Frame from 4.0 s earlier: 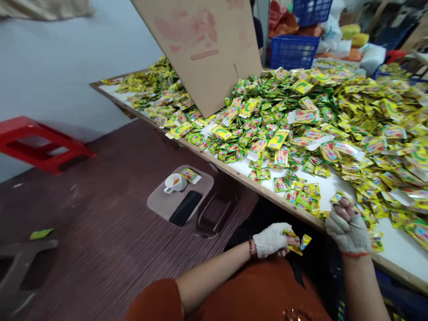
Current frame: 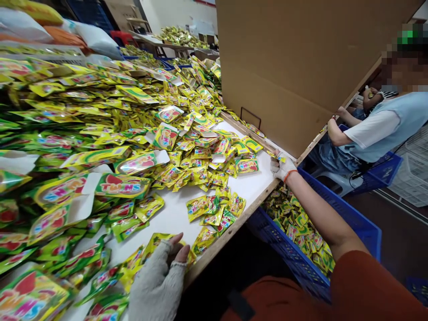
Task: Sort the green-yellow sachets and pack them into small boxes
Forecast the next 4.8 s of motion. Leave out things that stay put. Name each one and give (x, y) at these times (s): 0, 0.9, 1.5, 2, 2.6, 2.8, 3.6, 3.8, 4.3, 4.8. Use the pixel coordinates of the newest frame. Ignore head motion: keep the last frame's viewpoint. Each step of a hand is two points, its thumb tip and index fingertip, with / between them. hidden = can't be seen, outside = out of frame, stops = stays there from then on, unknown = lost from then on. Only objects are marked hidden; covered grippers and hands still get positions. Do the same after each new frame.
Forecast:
stack of yellow sachets: hidden hidden (216, 206) (205, 207) (202, 206) (203, 207) (208, 210) (208, 208) (209, 209) (206, 207)
left hand: (186, 245)/(183, 236) (182, 246)/(179, 240) (224, 217)/(210, 198) (219, 215)/(209, 206) (211, 212)/(202, 211) unknown
right hand: (268, 149)/(269, 157) (269, 171)/(268, 168) (209, 205)/(218, 206) (207, 196)/(213, 203) (204, 188)/(209, 198) (193, 171)/(199, 181) (193, 167)/(195, 176) (194, 175)/(195, 173) (199, 169)/(194, 172) (199, 180)/(180, 172)

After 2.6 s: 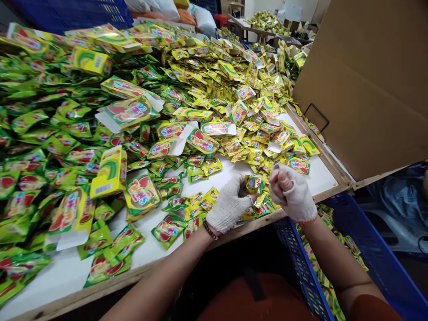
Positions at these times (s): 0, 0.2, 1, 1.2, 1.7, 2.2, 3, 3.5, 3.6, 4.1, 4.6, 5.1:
stack of yellow sachets: (253, 185) (253, 186) (255, 190) (255, 189) (256, 190) (254, 187) (238, 175) (248, 210) (236, 215) (21, 287) (207, 222) (236, 213)
right hand: (276, 171)/(270, 181) (276, 152)/(268, 162) (270, 148)/(264, 156) (268, 155)/(265, 154) (274, 151)/(264, 153) (275, 162)/(256, 147) (285, 169)/(282, 167) (251, 205)/(247, 210) (250, 209)/(247, 213) (268, 196)/(267, 200) (266, 200)/(264, 203) (249, 211)/(248, 216)

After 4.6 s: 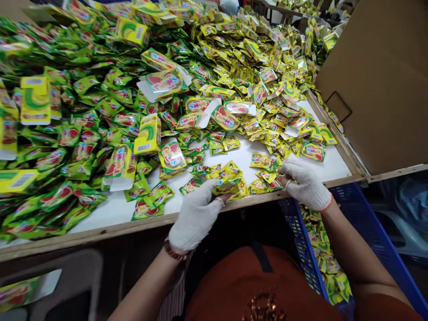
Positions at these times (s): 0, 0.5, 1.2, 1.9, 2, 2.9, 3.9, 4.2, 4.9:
stack of yellow sachets: (226, 187) (253, 182) (239, 175) (231, 179) (231, 179) (224, 175) (230, 177) (232, 178) (229, 175)
left hand: (227, 192)/(225, 184) (248, 186)/(248, 189) (241, 178)/(240, 169) (231, 186)/(232, 186) (232, 186)/(234, 185) (226, 180)/(226, 171) (229, 185)/(232, 184) (230, 184)/(232, 182) (228, 183)/(228, 175)
right hand: (280, 176)/(278, 178) (266, 180)/(264, 184) (265, 179)/(263, 180) (247, 177)/(241, 181) (246, 176)/(238, 182) (256, 169)/(250, 172) (239, 176)/(239, 180) (247, 170)/(241, 175) (251, 179)/(250, 181)

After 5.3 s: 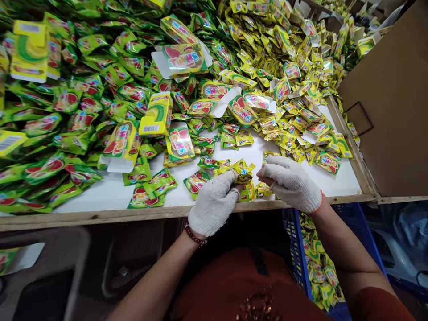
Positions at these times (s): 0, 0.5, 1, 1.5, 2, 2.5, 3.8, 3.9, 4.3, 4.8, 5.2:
stack of yellow sachets: (242, 177) (243, 180) (62, 183) (79, 185) (94, 186) (107, 187) stops
small yellow-green box: (156, 114) (156, 114) (156, 114) (156, 114) (156, 114) (156, 114) (247, 166) (264, 184) (240, 182) (239, 179) (237, 176)
small bunch of green-yellow sachets: hidden hidden hidden hidden hidden hidden hidden hidden (275, 161) (275, 161) (300, 169)
left hand: (240, 185)/(240, 183) (232, 187)/(240, 183) (68, 186)/(67, 187) (81, 195)/(65, 212) (131, 173)/(127, 177) (219, 134)/(216, 142) (247, 149)/(249, 147) (261, 162)/(258, 157) (241, 173)/(237, 171) (265, 167)/(265, 167) (283, 169)/(281, 167)
right hand: (265, 177)/(259, 182) (267, 179)/(256, 180) (272, 188)/(264, 189) (274, 190)/(269, 193) (283, 185)/(280, 190) (286, 188)/(283, 194) (269, 186)/(264, 183) (253, 186)/(251, 176) (275, 166)/(269, 165) (291, 153)/(290, 153) (310, 167)/(310, 173)

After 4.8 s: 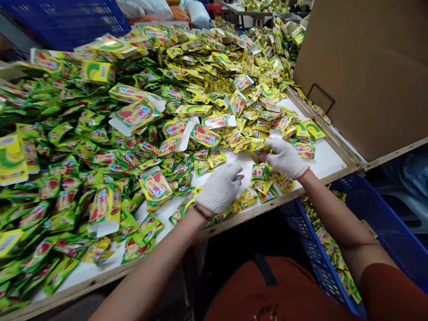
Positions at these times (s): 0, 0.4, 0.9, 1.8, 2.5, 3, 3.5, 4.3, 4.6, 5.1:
small yellow-green box: (204, 203) (200, 202) (200, 202) (206, 204) (224, 206) (229, 200) (229, 200) (211, 206) (215, 211) (218, 214)
small bunch of green-yellow sachets: (261, 170) (275, 166) (259, 179) (251, 182) (240, 192) hidden hidden hidden hidden hidden
left hand: (241, 177)/(242, 177) (262, 171)/(259, 170) (254, 178)/(249, 182) (207, 212)/(200, 198) (224, 211)/(220, 195) (233, 204)/(227, 186) (228, 200)/(219, 185) (222, 202)/(213, 187) (224, 208)/(218, 190) (218, 213)/(226, 205)
right hand: (259, 156)/(259, 155) (280, 162)/(284, 167) (264, 175)/(266, 178) (248, 176)/(250, 177) (239, 193)/(242, 190) (242, 198)/(236, 200) (244, 190)/(244, 180) (228, 197)/(222, 200) (228, 196)/(227, 199) (242, 206)/(223, 210)

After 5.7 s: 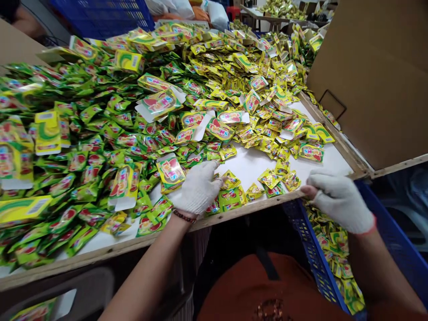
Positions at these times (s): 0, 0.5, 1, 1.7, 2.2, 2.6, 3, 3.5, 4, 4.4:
small yellow-green box: (171, 171) (171, 171) (171, 171) (171, 171) (171, 171) (171, 171) (171, 171) (173, 161) (233, 193) (226, 189)
bunch of green and yellow sachets: hidden (213, 178) (203, 193) (228, 193) (211, 179) (229, 179) (245, 177) (250, 176) (258, 175) (253, 177)
left hand: (224, 176)/(222, 171) (206, 175)/(202, 178) (202, 182)/(198, 183) (224, 190)/(220, 179) (207, 182)/(201, 175) (223, 180)/(215, 174) (208, 184)/(209, 175) (187, 166)/(170, 152) (232, 194)/(234, 167) (231, 193)/(224, 186)
right hand: (302, 185)/(317, 199) (233, 169)/(230, 170) (232, 172)/(231, 172) (222, 164)/(219, 162) (237, 163)/(240, 169) (239, 175)/(238, 179) (240, 178)/(242, 171) (248, 173)/(249, 169) (256, 170)/(256, 166) (251, 174)/(253, 176)

